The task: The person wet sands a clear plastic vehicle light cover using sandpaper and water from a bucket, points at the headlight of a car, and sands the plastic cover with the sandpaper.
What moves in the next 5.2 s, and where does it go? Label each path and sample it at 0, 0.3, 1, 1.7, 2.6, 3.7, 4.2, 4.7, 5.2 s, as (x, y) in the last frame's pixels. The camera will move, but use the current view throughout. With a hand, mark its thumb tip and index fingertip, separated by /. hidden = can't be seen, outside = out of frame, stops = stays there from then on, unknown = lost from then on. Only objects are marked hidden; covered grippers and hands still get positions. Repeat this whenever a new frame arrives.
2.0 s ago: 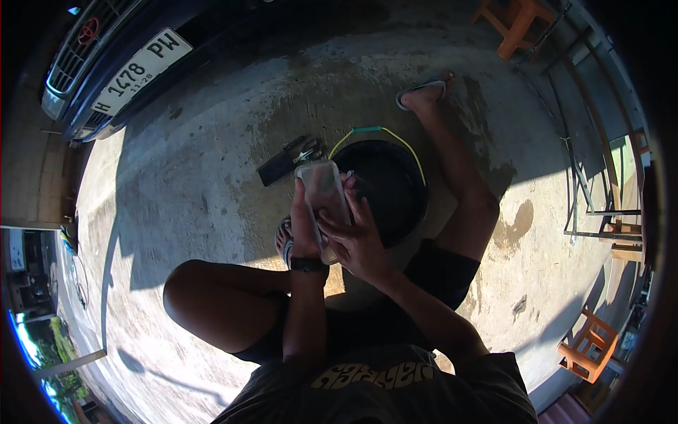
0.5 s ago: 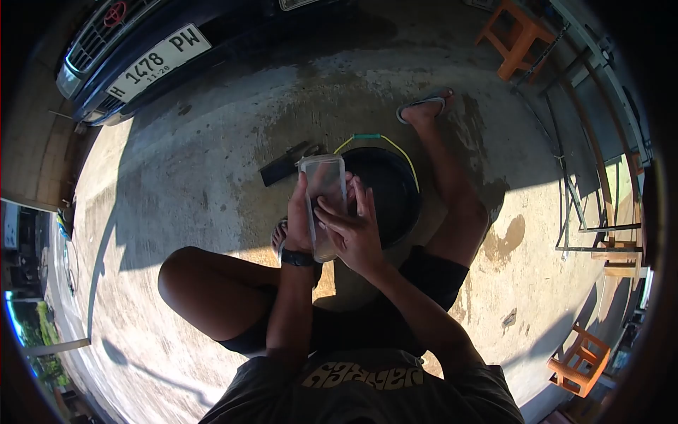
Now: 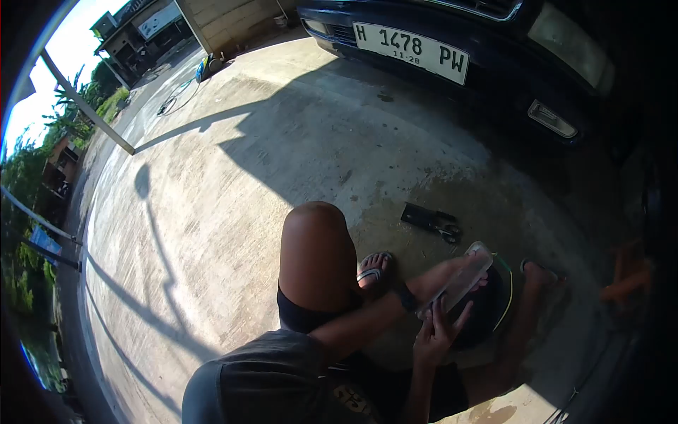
clear plastic light cover: (459, 282) (458, 289) (463, 287) (462, 305) (417, 323) (459, 344) (465, 320) (477, 306) (467, 308)
small dark piece of sandpaper: hidden hidden (439, 312) hidden (410, 336) hidden hidden (459, 312) (453, 312)
left hand: (475, 255)/(486, 266) (480, 261)/(489, 272) (486, 256)/(500, 274) (484, 268)/(490, 288) (428, 278)/(471, 300) (498, 309)/(506, 327) (499, 293)/(501, 314) (507, 274)/(516, 303) (499, 279)/(506, 309)
right hand: (441, 312)/(446, 295) (445, 315)/(452, 299) (430, 325)/(437, 314) (465, 310)/(470, 298) (400, 350)/(418, 329) (456, 350)/(468, 333) (460, 332)/(469, 322) (447, 326)/(451, 318) (445, 323)/(449, 314)

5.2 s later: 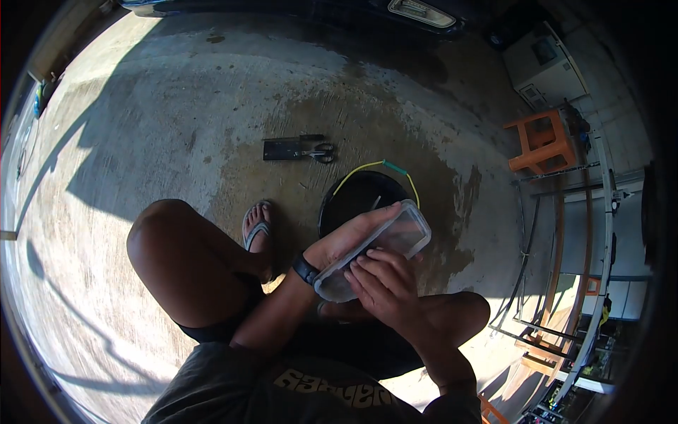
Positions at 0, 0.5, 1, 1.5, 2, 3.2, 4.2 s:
small dark piece of sandpaper: (359, 261) (359, 270) (347, 278) (358, 263) (372, 249) (375, 246) (355, 265)
right hand: (355, 275)/(355, 266) (356, 283)/(357, 275) (348, 291)/(349, 282) (354, 282)/(353, 274) (359, 277)/(358, 267) (366, 268)/(366, 258) (346, 291)/(349, 276)

